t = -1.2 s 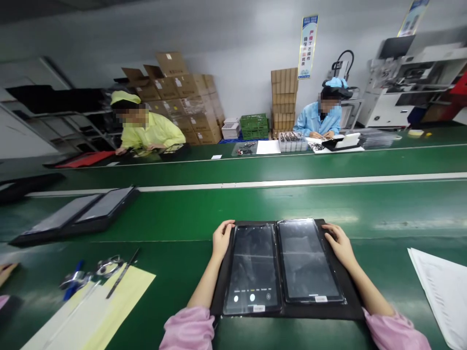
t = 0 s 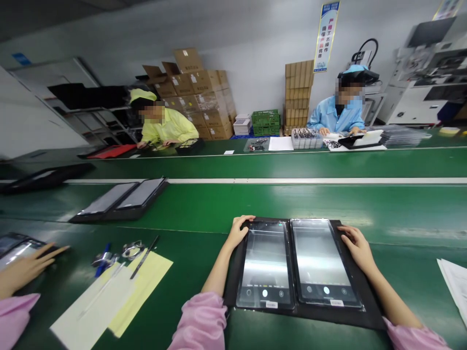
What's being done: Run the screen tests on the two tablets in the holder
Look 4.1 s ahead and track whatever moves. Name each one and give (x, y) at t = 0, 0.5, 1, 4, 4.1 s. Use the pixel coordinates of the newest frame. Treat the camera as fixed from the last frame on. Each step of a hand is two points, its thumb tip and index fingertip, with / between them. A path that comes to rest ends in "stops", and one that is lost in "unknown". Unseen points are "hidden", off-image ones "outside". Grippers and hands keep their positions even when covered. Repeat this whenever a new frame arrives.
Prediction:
black holder with two tablets: (293, 265) (292, 266) (286, 263) (288, 253) (290, 256)
left hand: (245, 229)/(254, 218) (246, 224)/(251, 217) (234, 213)/(241, 214) (232, 213)/(233, 213) (232, 213)/(233, 213)
right hand: (341, 233)/(336, 229) (342, 233)/(336, 229) (340, 234)/(333, 227) (322, 214)/(315, 212) (322, 214)/(315, 212)

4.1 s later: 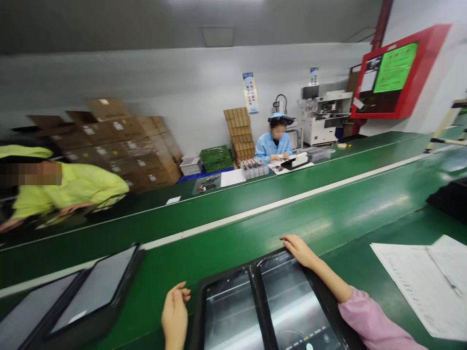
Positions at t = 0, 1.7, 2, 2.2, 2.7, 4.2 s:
black holder with two tablets: (264, 311) hidden (244, 250) stops
black holder with two tablets: (64, 302) (64, 302) (64, 302) (80, 324) (94, 310) outside

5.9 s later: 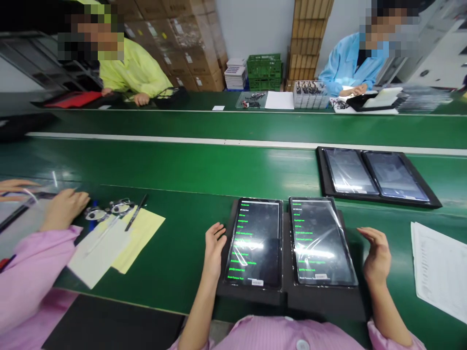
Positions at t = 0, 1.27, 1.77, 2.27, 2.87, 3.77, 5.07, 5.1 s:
black holder with two tablets: (287, 248) (280, 217) (276, 209) (276, 233) (275, 242) (277, 244) (271, 241) (271, 240)
left hand: (223, 233)/(218, 224) (239, 220)/(228, 212) (275, 206)/(273, 195) (281, 217)/(274, 207) (258, 202)/(260, 206) (243, 204)/(256, 204) (258, 195)/(259, 198) (258, 195)/(259, 198)

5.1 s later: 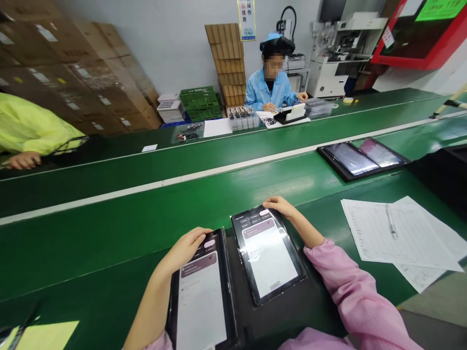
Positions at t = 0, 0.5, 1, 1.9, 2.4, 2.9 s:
black holder with two tablets: (235, 276) (233, 273) (237, 277) (244, 281) stops
left hand: (208, 232)/(214, 234) (211, 237)/(213, 233) (210, 232)/(214, 233) (219, 280)/(223, 229) (224, 267)/(230, 237) (222, 284)/(234, 243)
right hand: (260, 204)/(264, 207) (260, 210)/(261, 203) (261, 199)/(264, 204) (289, 238)/(279, 236) (287, 231)/(283, 224) (286, 232)/(283, 223)

